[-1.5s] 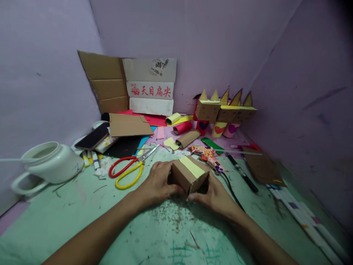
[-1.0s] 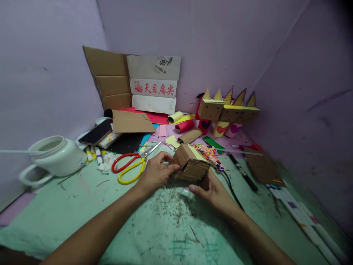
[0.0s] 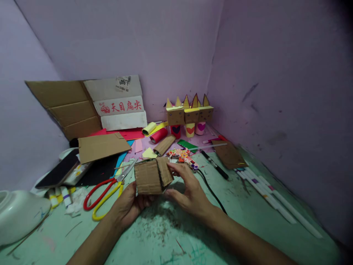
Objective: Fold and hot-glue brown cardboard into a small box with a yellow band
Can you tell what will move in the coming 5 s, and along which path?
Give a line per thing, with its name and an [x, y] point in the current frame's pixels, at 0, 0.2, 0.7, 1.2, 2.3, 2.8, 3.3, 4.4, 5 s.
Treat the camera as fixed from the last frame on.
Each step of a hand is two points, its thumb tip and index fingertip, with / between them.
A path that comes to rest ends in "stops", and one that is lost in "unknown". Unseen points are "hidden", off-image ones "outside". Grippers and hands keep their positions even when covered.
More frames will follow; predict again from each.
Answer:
cardboard strip with yellow band: [157, 174] [156, 169] [159, 171] [159, 177] [158, 183] [158, 183] [160, 182] [159, 180] [163, 182]
cardboard strip with green tape: [147, 179] [154, 187] [163, 187] [165, 190] [164, 203] stops
left hand: [151, 181]/[151, 180] [148, 180]/[146, 174] [144, 183]/[137, 197] [153, 171]/[151, 162] [161, 179]/[157, 177] [162, 180]/[158, 175] [160, 178]/[157, 176] [160, 182]/[155, 174] [162, 186]/[157, 177]
right hand: [167, 191]/[166, 165] [173, 191]/[170, 169] [176, 181]/[175, 161] [179, 177]/[176, 179] [164, 198]/[168, 200] [162, 199]/[160, 196] [163, 198]/[165, 199] [162, 198]/[166, 201] [164, 200]/[167, 204]

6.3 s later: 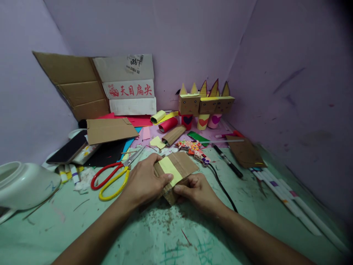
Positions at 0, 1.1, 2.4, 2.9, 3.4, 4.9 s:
cardboard strip with yellow band: [170, 172] [171, 171] [173, 183] [170, 174] [174, 178] [180, 163]
cardboard strip with green tape: [172, 195] [171, 195] [161, 163] [172, 192] hidden [173, 179]
left hand: [169, 175]/[164, 163] [168, 175]/[164, 163] [153, 148]/[165, 154] [162, 168]/[172, 159] [164, 173]/[172, 159] [163, 177]/[160, 155]
right hand: [172, 190]/[174, 194] [172, 191]/[173, 194] [183, 195]/[181, 199] [178, 183]/[182, 195] unknown

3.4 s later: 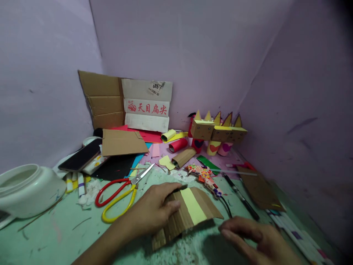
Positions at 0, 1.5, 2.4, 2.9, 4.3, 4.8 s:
cardboard strip with yellow band: [188, 210] [193, 192] [188, 196] [187, 198] [180, 212] [181, 210]
cardboard strip with green tape: hidden [185, 210] [202, 189] [203, 192] [192, 229] [188, 236]
left hand: [178, 202]/[185, 186] [175, 206]/[172, 178] [185, 219]/[176, 180] [186, 224]/[176, 180] [181, 201]/[178, 183] [178, 190]/[177, 184]

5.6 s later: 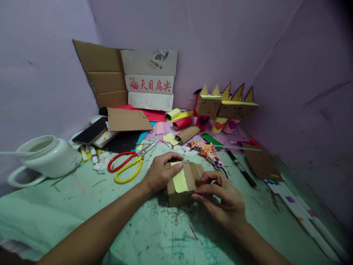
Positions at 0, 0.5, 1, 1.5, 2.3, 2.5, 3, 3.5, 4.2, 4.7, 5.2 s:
cardboard strip with yellow band: [182, 178] [181, 178] [181, 183] [182, 184] [181, 184] [181, 184] [184, 184] [179, 185] [181, 197] [191, 182] [194, 176]
cardboard strip with green tape: [180, 199] [180, 199] [181, 203] [181, 204] [182, 204] [181, 204] [184, 203] [191, 203] [203, 212] [195, 160] [206, 160]
left hand: [183, 165]/[183, 162] [183, 165]/[182, 164] [185, 168]/[185, 167] [185, 170]/[185, 170] [184, 170]/[185, 172] [184, 169]/[185, 171] [184, 166]/[183, 174] [172, 158]/[175, 171] [172, 167]/[173, 170] [168, 183]/[178, 171] [184, 185]/[186, 180]
right hand: [195, 192]/[197, 194] [194, 193]/[198, 195] [195, 197]/[192, 190] [196, 198]/[193, 194] [196, 201]/[191, 196] [196, 199]/[189, 197] [196, 197]/[196, 198] [203, 200]/[204, 202] [198, 215]/[205, 183] [200, 160]/[194, 141] [199, 189]/[196, 172]

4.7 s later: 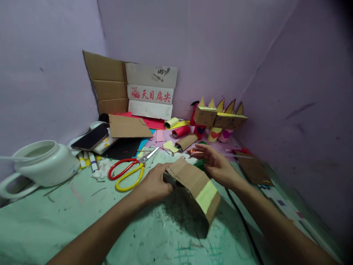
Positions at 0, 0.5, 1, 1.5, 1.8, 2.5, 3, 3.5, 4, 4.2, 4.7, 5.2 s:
cardboard strip with yellow band: [196, 188] [198, 182] [198, 182] [198, 183] [200, 179] [196, 181] [200, 178] [198, 179] [199, 178] [197, 178] [196, 179] [199, 176]
cardboard strip with green tape: [199, 166] [209, 166] [197, 199] [195, 201] [195, 196] [195, 198] [197, 195] [197, 198] [207, 163] [206, 162] [205, 163] [199, 194]
left hand: [174, 189]/[182, 177] [190, 190]/[191, 186] [195, 198]/[191, 197] [195, 203]/[196, 204] [195, 202]/[195, 202] [195, 195]/[192, 197] [198, 187]/[189, 187] [196, 192]/[192, 191] [200, 186]/[194, 196] [200, 184]/[192, 199] [195, 185]/[190, 200] [194, 181]/[194, 187]
right hand: [202, 166]/[196, 148] [205, 194]/[199, 178] [202, 189]/[194, 177] [201, 189]/[191, 177] [200, 185]/[192, 172] [200, 190]/[191, 180] [201, 184]/[194, 173] [202, 198]/[191, 176] [201, 201]/[193, 179] [198, 202]/[190, 179] [198, 204]/[190, 182] [202, 190]/[192, 173]

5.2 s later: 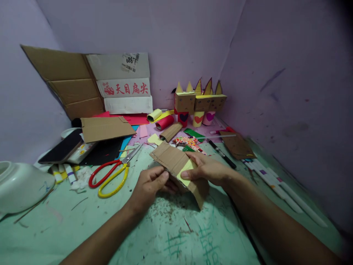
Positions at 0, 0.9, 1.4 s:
cardboard strip with green tape: [181, 185] [187, 152] [179, 187]
left hand: [173, 173]/[176, 178] [176, 174]/[174, 186] [177, 188]/[179, 177]

